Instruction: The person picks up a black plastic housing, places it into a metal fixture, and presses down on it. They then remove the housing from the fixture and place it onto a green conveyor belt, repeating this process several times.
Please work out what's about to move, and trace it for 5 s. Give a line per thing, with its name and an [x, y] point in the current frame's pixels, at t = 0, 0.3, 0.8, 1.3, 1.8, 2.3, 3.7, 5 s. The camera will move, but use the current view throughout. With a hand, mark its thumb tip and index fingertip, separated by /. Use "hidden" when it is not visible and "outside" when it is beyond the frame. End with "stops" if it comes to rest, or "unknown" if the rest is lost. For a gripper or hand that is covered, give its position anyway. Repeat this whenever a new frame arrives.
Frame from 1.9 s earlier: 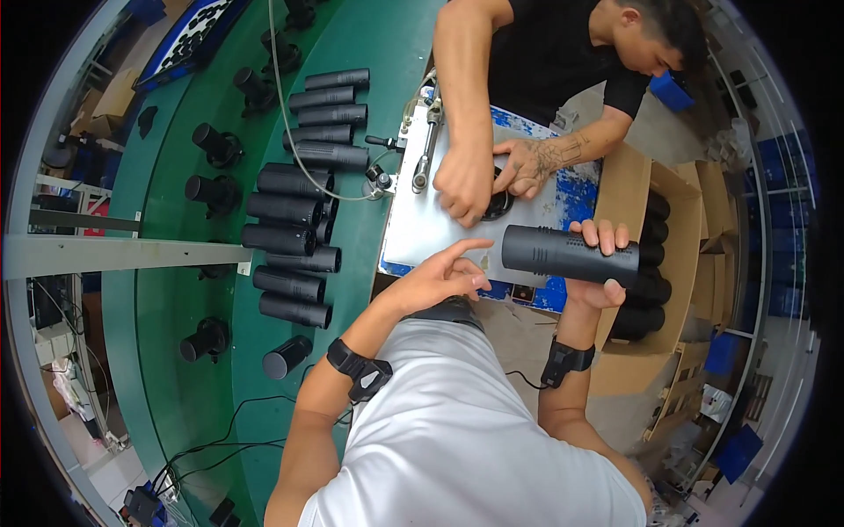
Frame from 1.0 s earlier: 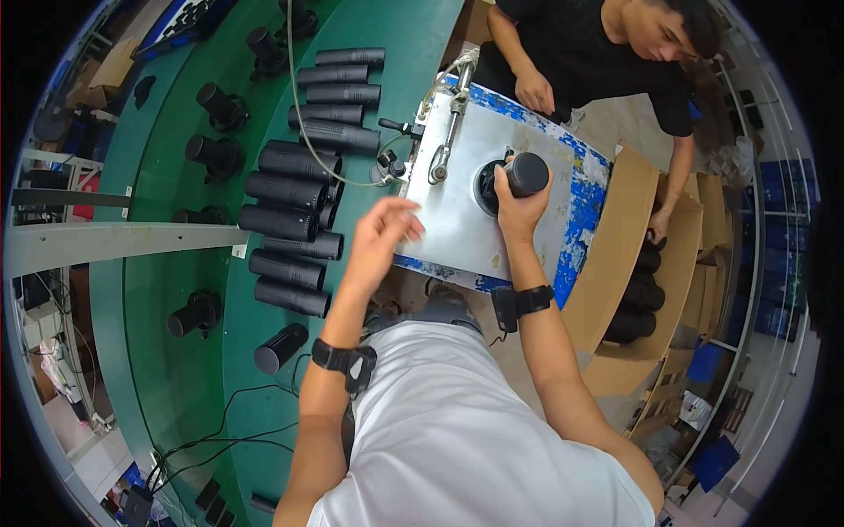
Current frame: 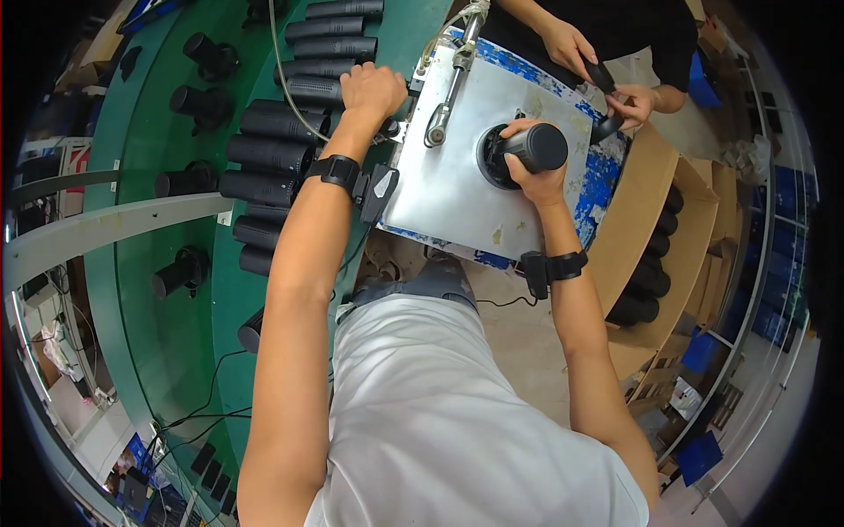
black plastic housing: [530, 149] [521, 147] [293, 280] [181, 312] [168, 242] stops
black plastic housing: [252, 332] [252, 332] [252, 332] [252, 332] [263, 330] [344, 303] [588, 259] [529, 148]
black valve lever: [404, 91] [388, 85] stops
left hand: [397, 76]/[381, 78] [384, 75]/[369, 64] [305, 319]/[246, 270] [181, 299]/[170, 323] [258, 322]/[251, 317] [321, 277]/[315, 250] [517, 211]/[513, 264] [418, 152]/[430, 154]
right hand: [507, 156]/[519, 132] [514, 149]/[527, 126] [301, 346]/[255, 255] [359, 296]/[338, 252] [375, 283]/[357, 240] [350, 311]/[318, 288] [623, 295]/[646, 232] [501, 141]/[526, 132]

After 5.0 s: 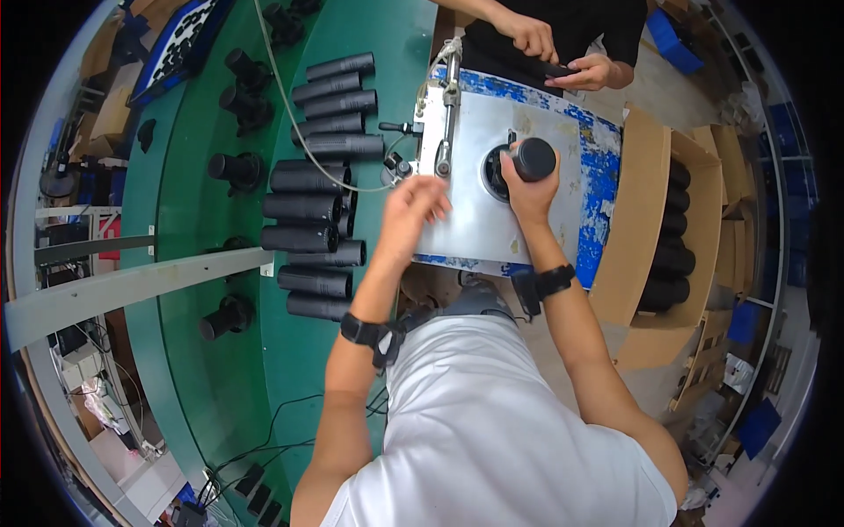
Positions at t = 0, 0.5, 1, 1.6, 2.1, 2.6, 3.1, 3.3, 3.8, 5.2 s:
black plastic housing: [527, 162] [524, 166] [525, 159] [354, 299] [224, 352] stops
black plastic housing: [318, 307] [318, 307] [318, 307] [318, 307] [318, 307] [324, 304] [319, 315] [413, 283] [516, 219] [557, 246]
black valve lever: [392, 126] [406, 129] [412, 127] [392, 132] stops
left hand: [433, 185]/[443, 185] [404, 118]/[394, 105] [406, 122]/[398, 132] [399, 299]/[356, 259] [218, 339]/[214, 358] [316, 281]/[289, 303] [301, 298]/[300, 277] [388, 251]/[359, 209] [470, 264]/[452, 209] [444, 255]/[451, 254]
right hand: [502, 161]/[521, 148] [508, 181]/[516, 153] [515, 186]/[511, 153] [378, 339]/[324, 270] [404, 291]/[394, 262] [415, 286]/[405, 261] [399, 277]/[386, 253] [415, 219]/[384, 228] [593, 212]/[556, 163] [601, 259]/[586, 202]

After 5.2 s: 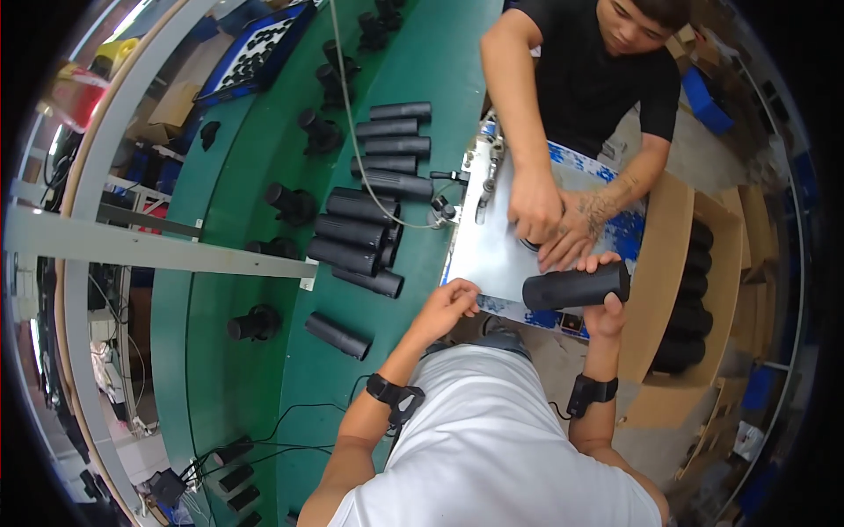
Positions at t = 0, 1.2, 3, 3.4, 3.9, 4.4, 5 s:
black plastic housing: [576, 287] [546, 288] [559, 220] [562, 217] [482, 234] [245, 348] [258, 335]
black plastic housing: [338, 336] [338, 336] [338, 336] [338, 336] [338, 336] [338, 336] [308, 342]
black valve lever: [442, 175] [442, 175] [460, 177] [463, 178] [446, 175] stops
left hand: [476, 293]/[482, 293] [512, 319]/[510, 285] [458, 177]/[458, 171] [460, 172]/[446, 179] [479, 273]/[446, 215] [247, 337]/[238, 354] [359, 329]/[323, 335]
right hand: [613, 296]/[604, 250] [589, 296]/[576, 251] [540, 210]/[565, 202] [541, 207]/[566, 200] [462, 252]/[471, 192] [447, 302]/[441, 276] [469, 291]/[464, 270]

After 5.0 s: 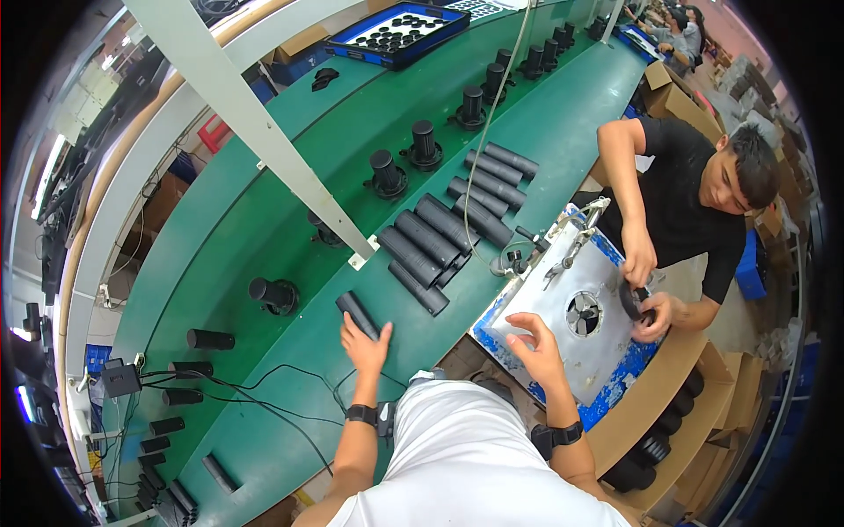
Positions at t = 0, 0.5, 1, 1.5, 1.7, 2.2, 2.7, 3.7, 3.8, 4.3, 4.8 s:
black plastic housing: [359, 318] [488, 338] [554, 357] [595, 364] [599, 373] [603, 310] [601, 313] [627, 311] [545, 311] [270, 290] [285, 262]
left hand: [381, 327]/[345, 316] [455, 355]/[472, 317] [521, 367]/[533, 341] [553, 374]/[582, 337] [550, 384]/[571, 348] [541, 338]/[549, 331] [552, 245]/[556, 240] [535, 272]/[538, 237] [529, 340]/[532, 282] [279, 280]/[255, 288] [222, 282]/[205, 284]
right hand: [510, 340]/[513, 320] [528, 331]/[517, 299] [605, 369]/[597, 326] [636, 396]/[646, 354] [631, 400]/[644, 361] [592, 303]/[614, 293] [588, 311]/[609, 297] [629, 309]/[655, 288] [531, 326]/[552, 277] [511, 349]/[512, 328] [502, 349]/[504, 329]

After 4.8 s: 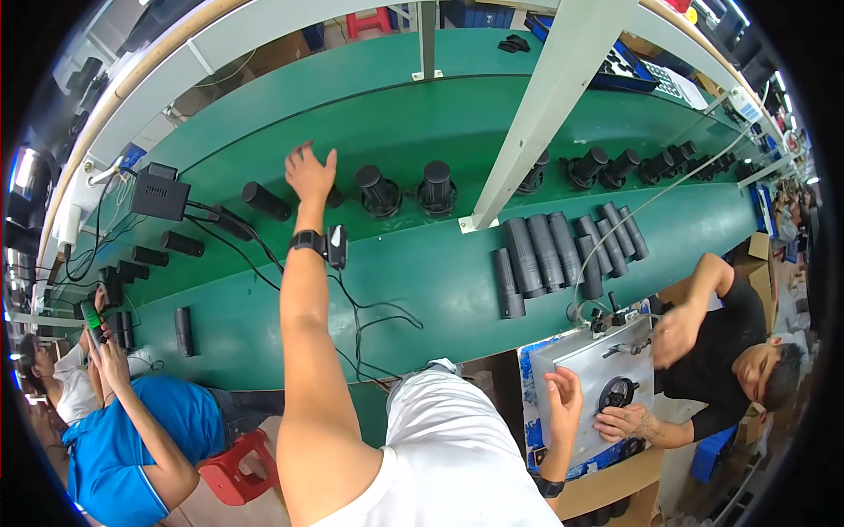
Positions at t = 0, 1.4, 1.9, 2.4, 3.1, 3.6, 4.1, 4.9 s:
black plastic housing: [330, 195] [636, 439] [640, 462] [613, 456] [610, 457] [624, 457] stops
left hand: [328, 156]/[309, 146] [603, 409]/[593, 424] [599, 436]/[609, 421] [563, 434]/[578, 422] [564, 433]/[572, 424] [578, 433]/[597, 419] [577, 431]/[592, 419] [575, 431]/[590, 420]
right hand: [550, 385]/[560, 370] [632, 449]/[648, 413] [623, 491]/[650, 461] [607, 485]/[629, 457] [610, 479]/[627, 451] [615, 480]/[632, 461] stops

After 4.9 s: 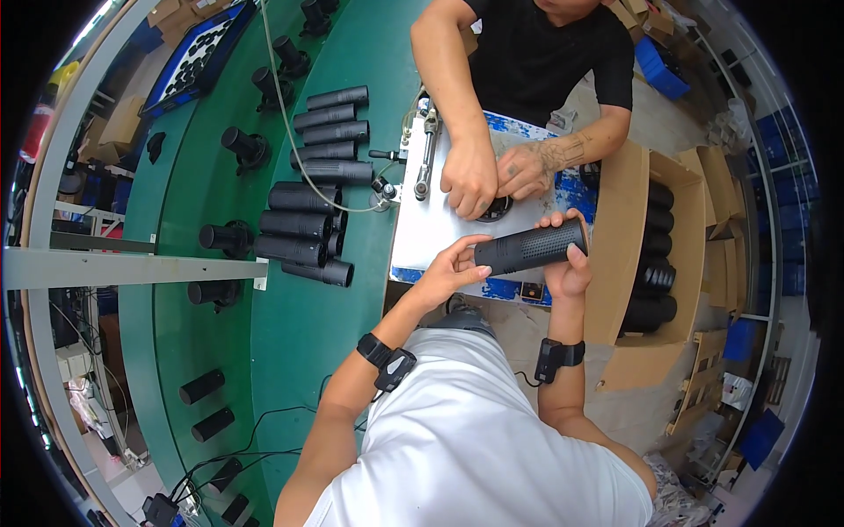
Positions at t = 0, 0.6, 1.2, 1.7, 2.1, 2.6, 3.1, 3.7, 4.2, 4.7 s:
black plastic housing: [530, 248] [531, 245] [518, 178] [504, 179] [508, 183] [510, 185] [514, 180] [235, 331] [221, 307] [221, 307]
left hand: [489, 271]/[492, 240] [490, 270]/[491, 235] [459, 244]/[464, 232] [462, 246]/[468, 238] [462, 245]/[468, 237] [392, 145]/[387, 137] [387, 149]/[376, 144] [239, 318]/[221, 330] [190, 324]/[179, 332] [171, 357]/[159, 360]
right hand: [573, 252]/[569, 214] [574, 251]/[570, 213] [513, 181]/[528, 151] [495, 181]/[510, 150] [484, 181]/[510, 161] [482, 183]/[506, 169] [522, 165]/[529, 152] [375, 303]/[353, 262] [408, 296]/[401, 270] [398, 294]/[390, 272]

